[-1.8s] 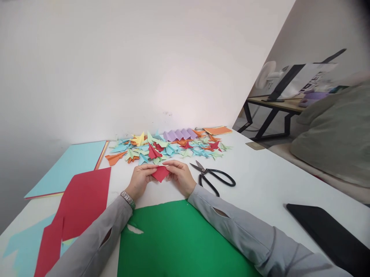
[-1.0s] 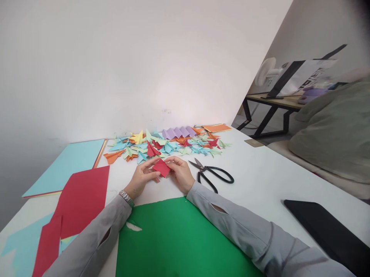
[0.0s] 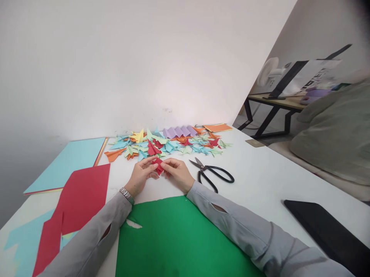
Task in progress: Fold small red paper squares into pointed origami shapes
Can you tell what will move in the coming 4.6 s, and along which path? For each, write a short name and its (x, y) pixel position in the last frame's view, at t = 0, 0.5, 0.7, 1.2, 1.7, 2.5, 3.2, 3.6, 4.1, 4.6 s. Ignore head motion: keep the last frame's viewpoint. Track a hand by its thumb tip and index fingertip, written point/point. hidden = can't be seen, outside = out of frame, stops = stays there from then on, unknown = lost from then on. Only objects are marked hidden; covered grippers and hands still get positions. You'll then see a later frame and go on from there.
left hand: (159, 164)/(158, 157) (157, 163)/(156, 156) (158, 168)/(157, 156) (159, 168)/(160, 161) (162, 168)/(160, 165) (161, 166)/(161, 166) (157, 162)/(159, 166) stops
right hand: (161, 163)/(161, 165) (160, 166)/(160, 167) (160, 164)/(160, 165) (157, 174)/(160, 159) (160, 167)/(161, 168) stops

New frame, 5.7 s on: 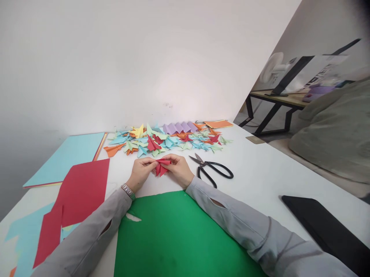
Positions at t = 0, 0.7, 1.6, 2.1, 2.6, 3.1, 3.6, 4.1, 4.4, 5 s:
left hand: (160, 162)/(161, 164) (163, 167)/(162, 163) (157, 162)/(156, 158) (159, 164)/(162, 162) (160, 162)/(161, 163) (161, 164)/(163, 164) (161, 164)/(164, 163) (163, 165)/(166, 166) (164, 166)/(167, 167) (166, 168)/(167, 170)
right hand: (160, 163)/(161, 161) (160, 162)/(161, 160) (160, 162)/(161, 160) (162, 164)/(162, 161) (160, 164)/(160, 163) (158, 165)/(159, 165) (157, 166)/(157, 166) (157, 167)/(157, 168) (158, 168)/(157, 169) (159, 171)/(156, 169)

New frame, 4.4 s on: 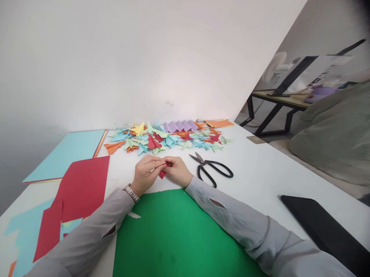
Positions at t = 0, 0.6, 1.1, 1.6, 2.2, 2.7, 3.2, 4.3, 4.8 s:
left hand: (164, 165)/(167, 165) (167, 166)/(168, 168) (163, 165)/(170, 161) (164, 165)/(170, 163) (165, 166)/(171, 165) (166, 166)/(167, 172) (161, 161)/(166, 158) (161, 161)/(164, 162) (159, 161)/(164, 157)

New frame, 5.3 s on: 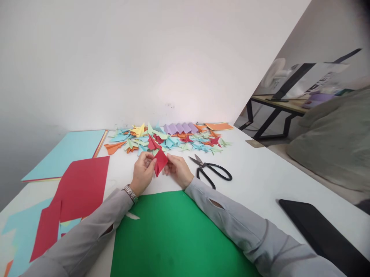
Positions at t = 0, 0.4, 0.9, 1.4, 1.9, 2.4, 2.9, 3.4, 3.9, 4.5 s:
left hand: (156, 159)/(155, 158) (156, 159)/(154, 158) (157, 159)/(154, 158) (158, 159)/(152, 156) (160, 160)/(156, 162) (158, 160)/(158, 159) (155, 159)/(154, 158) (152, 159)/(153, 157) (150, 153)/(152, 153) (162, 160)/(162, 162)
right hand: (166, 153)/(164, 165) (164, 158)/(162, 164) (161, 159)/(161, 165) (163, 156)/(162, 167) (161, 161)/(159, 157) (161, 164)/(159, 158) (163, 164)/(160, 158) (161, 164)/(159, 158) (163, 161)/(162, 156) (161, 165)/(157, 160)

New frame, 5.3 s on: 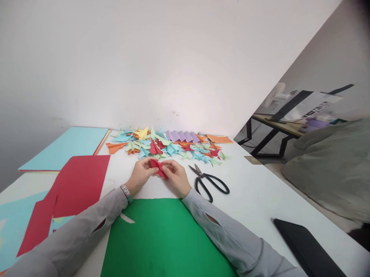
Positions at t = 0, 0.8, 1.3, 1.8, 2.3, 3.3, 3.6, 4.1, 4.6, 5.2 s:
small folded red origami paper: (158, 167) (158, 168) (158, 169) (159, 169) (159, 171) (156, 174) stops
left hand: (161, 169)/(159, 161) (160, 167)/(157, 160) (163, 167)/(160, 163) (163, 169)/(159, 163) (164, 169)/(161, 163) (160, 162)/(155, 172) (158, 160)/(158, 170) (155, 158)/(158, 165) (154, 157)/(156, 162) (153, 158)/(153, 166)
right hand: (161, 166)/(162, 164) (160, 165)/(161, 168) (163, 165)/(161, 169) (161, 167)/(162, 170) (160, 168)/(162, 170) (159, 169)/(161, 173) stops

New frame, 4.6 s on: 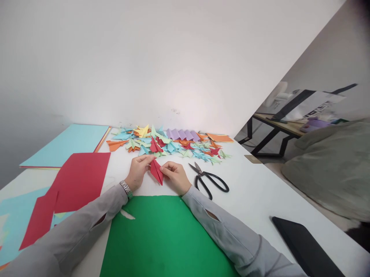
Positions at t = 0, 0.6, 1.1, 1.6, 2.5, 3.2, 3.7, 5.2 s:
small folded red origami paper: (156, 171) (155, 171) (156, 171) (157, 170) (154, 163) (159, 163) (160, 166) (155, 167)
left hand: (154, 155)/(156, 159) (154, 155)/(153, 163) (158, 158)/(154, 165) (160, 159)/(159, 165) (156, 158)/(152, 166) (156, 155)/(161, 161) (165, 164)/(161, 166) (162, 167)/(160, 165)

